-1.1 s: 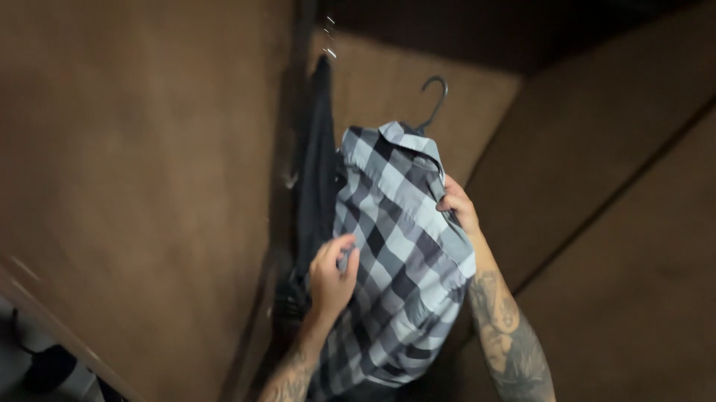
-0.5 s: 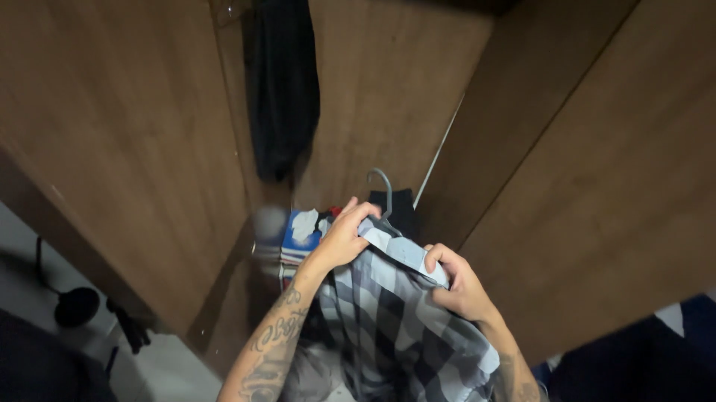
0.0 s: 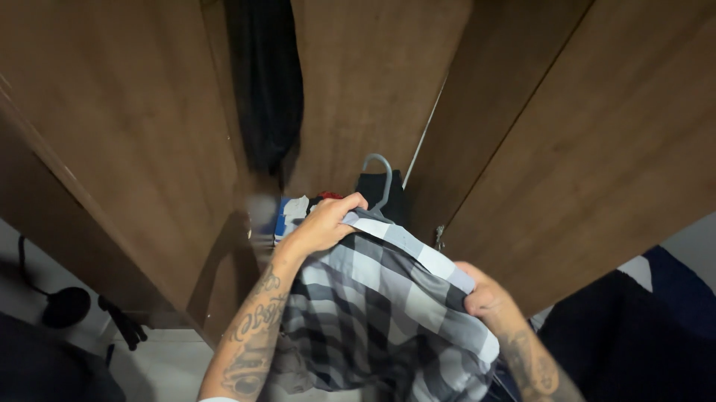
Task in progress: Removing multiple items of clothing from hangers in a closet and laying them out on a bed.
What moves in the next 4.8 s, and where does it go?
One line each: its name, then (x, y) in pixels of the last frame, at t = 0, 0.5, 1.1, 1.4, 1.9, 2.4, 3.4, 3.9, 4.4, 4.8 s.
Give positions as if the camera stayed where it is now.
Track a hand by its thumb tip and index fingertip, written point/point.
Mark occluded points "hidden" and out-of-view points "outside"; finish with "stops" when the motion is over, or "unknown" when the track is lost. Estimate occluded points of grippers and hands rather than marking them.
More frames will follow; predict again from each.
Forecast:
gray and white checkered shirt: (386, 313) (351, 291) (339, 291) (343, 308) (399, 371) outside outside outside outside outside
gray plastic hanger: (374, 218) (359, 188) (435, 232) (588, 289) outside outside (514, 396) (530, 395) stops
left hand: (367, 230)/(365, 213) (341, 203)/(344, 189) (369, 231)/(379, 207) (378, 235)/(369, 227) (478, 338)/(479, 345) (494, 371)/(497, 379) (502, 371)/(502, 378) (535, 387)/(537, 395) outside outside
right hand: (458, 318)/(433, 267) (437, 299)/(442, 288) (468, 228)/(470, 218) (635, 295)/(638, 295) outside outside (533, 388)/(535, 388) (556, 399)/(556, 392) outside outside

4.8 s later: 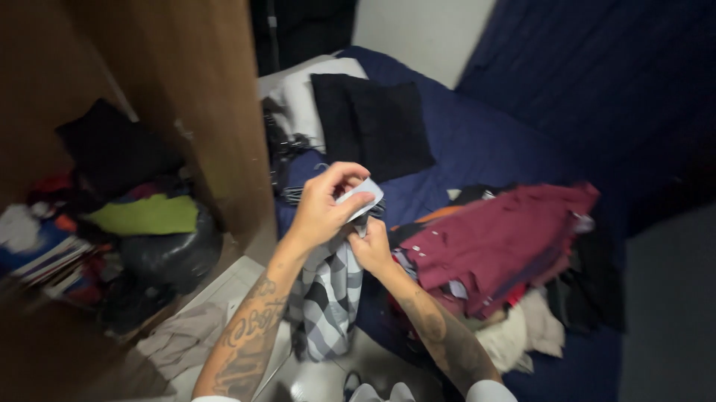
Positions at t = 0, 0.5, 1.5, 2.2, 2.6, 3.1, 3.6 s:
gray and white checkered shirt: (331, 285) (473, 269) (516, 238) (498, 248) (497, 245) (486, 247) (490, 232)
left hand: (372, 195)/(366, 174) (405, 273)/(412, 248) (503, 237)/(488, 213) (511, 256)/(505, 223) (504, 257)/(498, 227) (517, 252)/(501, 222) (492, 238)/(464, 209)
right hand: (352, 232)/(347, 229) (524, 164)/(532, 153) (583, 198)/(596, 191) (517, 207)/(534, 206) (516, 208)/(532, 206) (524, 207)/(534, 206) (533, 198)/(540, 198)

